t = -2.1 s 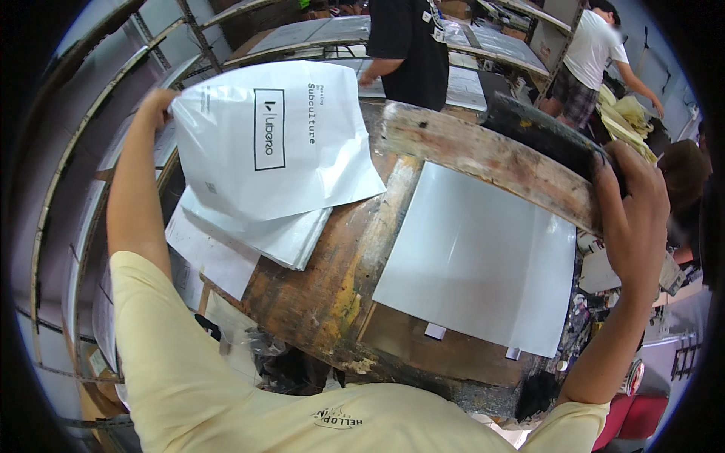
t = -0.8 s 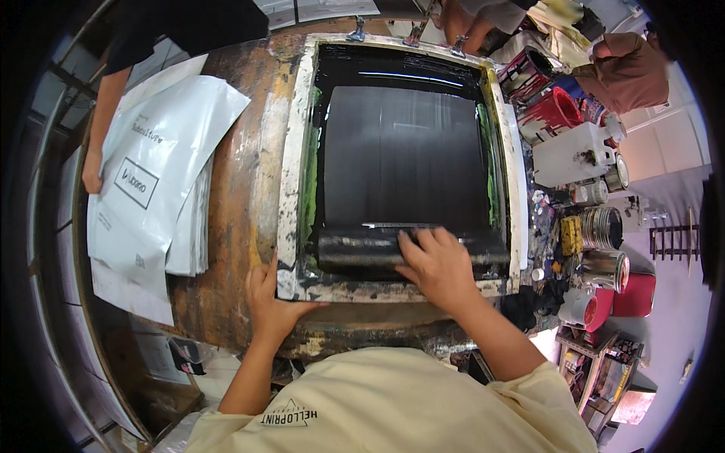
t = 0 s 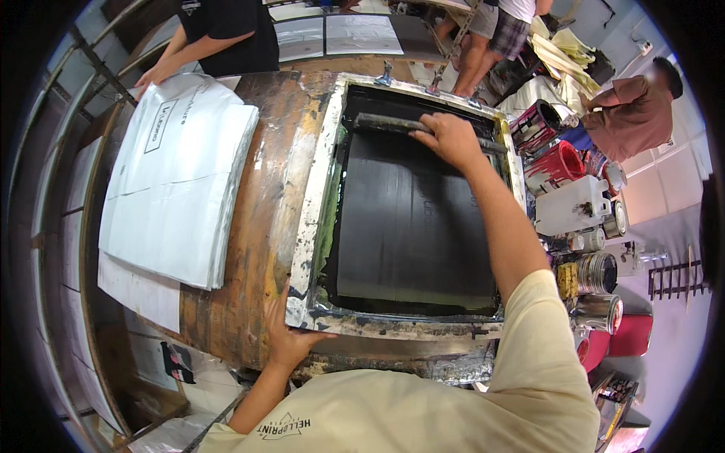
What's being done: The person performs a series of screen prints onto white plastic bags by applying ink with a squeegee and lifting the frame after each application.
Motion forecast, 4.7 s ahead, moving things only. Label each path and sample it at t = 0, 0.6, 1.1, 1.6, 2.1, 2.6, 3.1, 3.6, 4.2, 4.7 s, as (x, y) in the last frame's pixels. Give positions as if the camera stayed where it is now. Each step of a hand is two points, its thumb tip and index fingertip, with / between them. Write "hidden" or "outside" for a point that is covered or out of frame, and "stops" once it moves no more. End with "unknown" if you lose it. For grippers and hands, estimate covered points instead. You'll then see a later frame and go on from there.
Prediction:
wooden screen printing frame: (413, 204) (428, 224) (440, 240) (455, 163) (443, 150) (396, 155) (404, 176) (418, 214) stops
black ink-stained squeegee: (433, 130) (427, 303) (497, 197) (534, 116) (529, 95) (498, 96) (500, 155) (413, 309) (423, 146) (426, 180)
white plastic bag: (417, 221) (417, 221) (417, 221) (421, 223) (398, 224) (231, 200) (181, 182) stops
left hand: (338, 336)/(288, 283) (331, 314)/(294, 275) (334, 288)/(285, 232) (380, 311)/(342, 270) (263, 243)/(248, 216) (127, 177)/(127, 152) (268, 241)/(232, 157) (327, 319)/(298, 283) (330, 336)/(292, 294) (334, 330)/(288, 277)
right hand: (412, 134)/(426, 128) (410, 312)/(428, 298) (502, 210)/(532, 191) (557, 123)/(561, 97) (558, 115)/(567, 100) (565, 139)/(578, 99) (530, 178)/(565, 116) (405, 326)/(412, 305) (406, 154)/(417, 142) (407, 186)/(424, 177)

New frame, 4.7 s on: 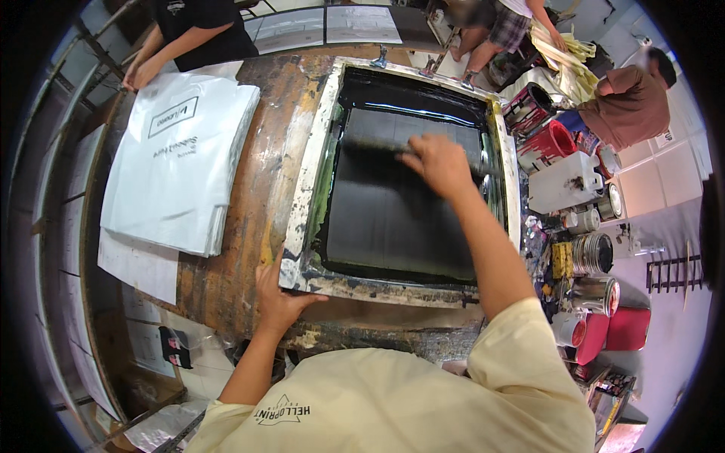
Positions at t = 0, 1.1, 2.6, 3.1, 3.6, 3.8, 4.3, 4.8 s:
wooden screen printing frame: (406, 183) (420, 97) (408, 170) (407, 183) (407, 181) (403, 178) (416, 185) (432, 173)
black ink-stained squeegee: (419, 154) (463, 54) (432, 226) (407, 260) (426, 101) (425, 112) (414, 268) (477, 129)
white plastic bag: hidden (414, 202) (191, 169) stops
left hand: (327, 300)/(284, 246) (366, 288)/(327, 242) (303, 280)/(253, 192) (314, 301)/(290, 264) (324, 312)/(281, 249) (325, 308)/(281, 247) (322, 287)/(283, 238) (357, 279)/(313, 229)
right hand: (400, 160)/(417, 151) (523, 83)/(539, 78) (435, 246)/(464, 190) (397, 275)/(400, 245) (406, 104)/(417, 99) (404, 113)/(419, 107) (397, 276)/(414, 262) (482, 135)/(510, 120)

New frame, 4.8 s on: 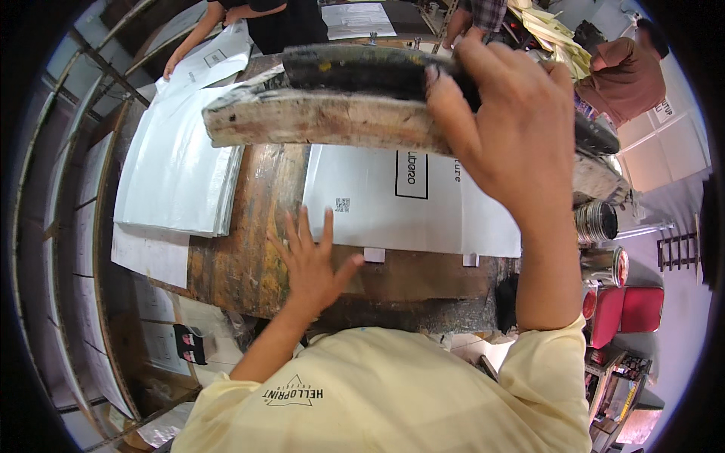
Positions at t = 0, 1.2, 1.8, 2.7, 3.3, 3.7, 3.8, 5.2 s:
wooden screen printing frame: (402, 119) (369, 67) (382, 73) (402, 165) (403, 157) (409, 154) (413, 147) (372, 58)
black ink-stained squeegee: (436, 77) (430, 23) (437, 42) (409, 134) (417, 118) (419, 232) (423, 224) (433, 14)
white plastic bag: (413, 187) (268, 156) (210, 146) (210, 146) (210, 146) (210, 146) (210, 146) hidden
white plastic bag: hidden (395, 175) (395, 175) hidden hidden hidden hidden (412, 164)
left hand: (358, 251)/(314, 203) (159, 170)/(158, 153) (217, 136)/(186, 97) (324, 281)/(291, 245) (328, 275)/(289, 228) (323, 254)/(291, 218) (312, 236)/(277, 199) (332, 196)/(324, 171)
right hand: (438, 80)/(467, 68) (459, 20)/(479, 14) (449, 51)/(479, 15) (396, 146)/(403, 132) (397, 121)/(411, 113) (401, 241)/(417, 227) (412, 232)/(430, 218) (450, 4)/(472, 4)

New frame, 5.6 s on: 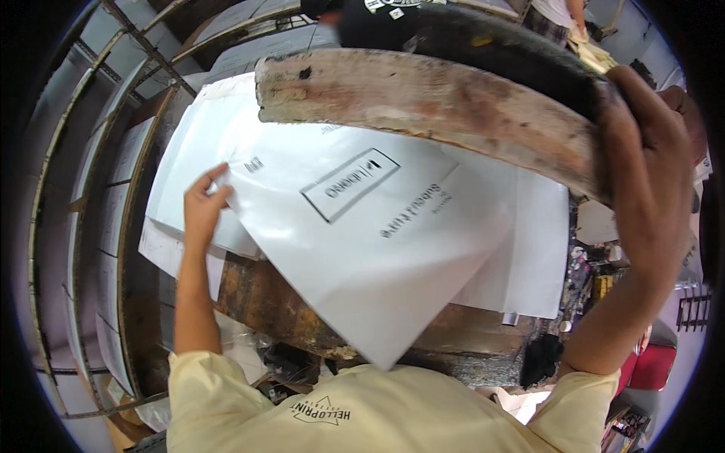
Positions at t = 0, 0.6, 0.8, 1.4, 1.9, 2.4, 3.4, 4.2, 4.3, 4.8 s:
wooden screen printing frame: (442, 102) (461, 182) (473, 207) (458, 209) (456, 212) (465, 215) (528, 98) (457, 128) (458, 135) (472, 148)
black ink-stained squeegee: (527, 57) (527, 180) (479, 290) (470, 184) (483, 133) (459, 297) hidden (542, 86) (536, 93) (539, 123)
white plastic bag: (368, 215) (246, 157) (246, 157) (246, 157) (246, 157) (246, 157) hidden hidden hidden hidden
white plastic bag: (521, 255) (521, 255) hidden hidden hidden hidden (474, 218) (262, 203) (251, 199) (235, 191)
left hand: (228, 186)/(225, 166) (336, 263)/(288, 154) (376, 302)/(343, 253) (365, 318)/(335, 277) (373, 323)/(334, 261) (374, 302)/(341, 257) (413, 263)/(400, 230) (192, 133)/(200, 106) (188, 118)/(196, 92) (350, 210)/(329, 155)
right hand: (608, 101)/(616, 70) (543, 212)/(577, 139) (464, 307)/(476, 276) (458, 194)/(464, 174) (465, 135)/(480, 129) (438, 304)/(458, 294) (589, 65)/(598, 81) (587, 118)/(598, 102) (583, 131)/(597, 117) (560, 154)/(587, 117)

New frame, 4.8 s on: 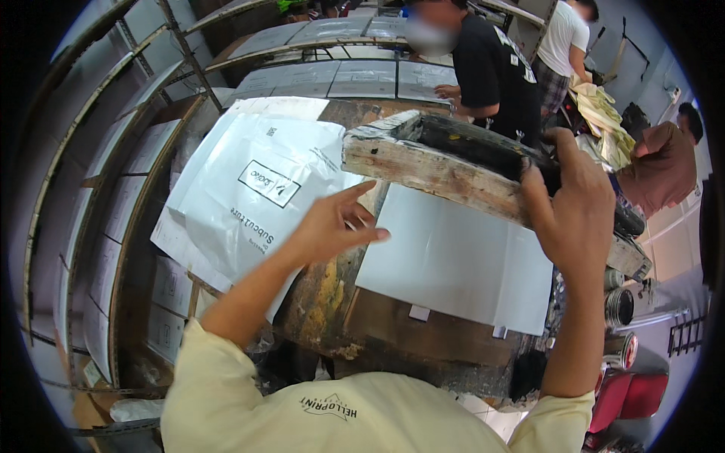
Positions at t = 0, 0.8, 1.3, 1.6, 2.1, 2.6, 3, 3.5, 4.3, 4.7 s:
wooden screen printing frame: (470, 170) (457, 232) (458, 232) (458, 231) (477, 231) (489, 192) (475, 134) (457, 149) (475, 209) (462, 232)
black ink-stained squeegee: (515, 153) (456, 260) (482, 160) (471, 212) (469, 296) (522, 158) (519, 112) (512, 113) (492, 244) (446, 309)
white plastic bag: (455, 258) (455, 258) (455, 258) (455, 258) (455, 258) (455, 258) (470, 241) (413, 248) (291, 167) (291, 167)
left hand: (370, 221)/(355, 177) (365, 324)/(347, 284) (372, 332)/(345, 274) (371, 325)/(345, 271) (372, 290)/(349, 257) (406, 329)/(379, 281) (426, 274)/(408, 240) (292, 211)/(289, 186) (353, 275)/(333, 192) (369, 322)/(348, 268)
right hand: (529, 172)/(550, 147) (446, 274)/(452, 252) (466, 162)/(476, 158) (457, 215)/(470, 210) (451, 300)/(469, 290) (534, 166)/(553, 172) (548, 132)/(564, 126) (558, 134)/(579, 107) (491, 251)/(512, 210) (434, 326)/(442, 301)

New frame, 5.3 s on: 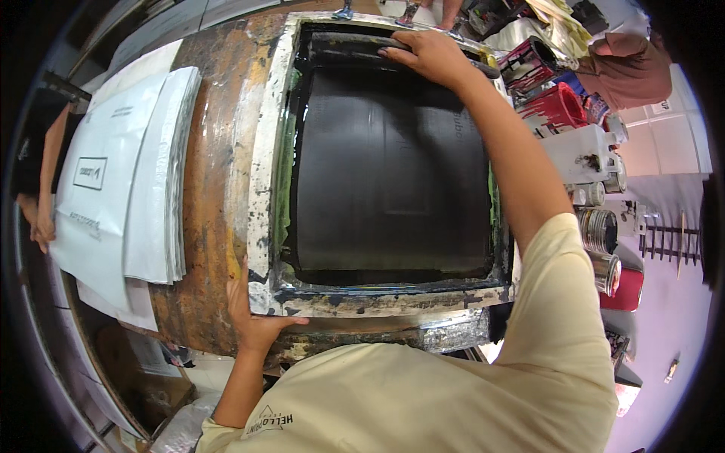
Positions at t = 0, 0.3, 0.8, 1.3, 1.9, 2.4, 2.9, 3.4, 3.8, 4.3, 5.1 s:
wooden screen printing frame: (387, 164) (387, 166) (420, 179) (458, 212) (450, 54) (380, 61) (323, 97) (403, 187) (386, 159) (387, 158) (393, 181)
black ink-stained squeegee: (402, 53) (402, 118) (426, 285) (590, 89) outside (592, 1) outside (433, 271) (389, 272) (401, 63) (419, 283)
white plastic bag: (416, 210) (416, 210) (416, 210) (416, 210) (416, 210) (409, 190) (251, 216) (146, 189) stops
left hand: (310, 321)/(247, 258) (308, 313)/(247, 255) (278, 288)/(230, 243) (348, 297)/(295, 248) (351, 296)/(289, 251) (330, 237)/(308, 199) (92, 223)/(87, 197) (270, 317)/(206, 221) (298, 300)/(260, 253) (305, 314)/(257, 261) (293, 294)/(240, 247)
right hand: (381, 57)/(398, 49) (378, 124)/(398, 114) (405, 293)/(428, 270) (649, 156)/(640, 150) unknown

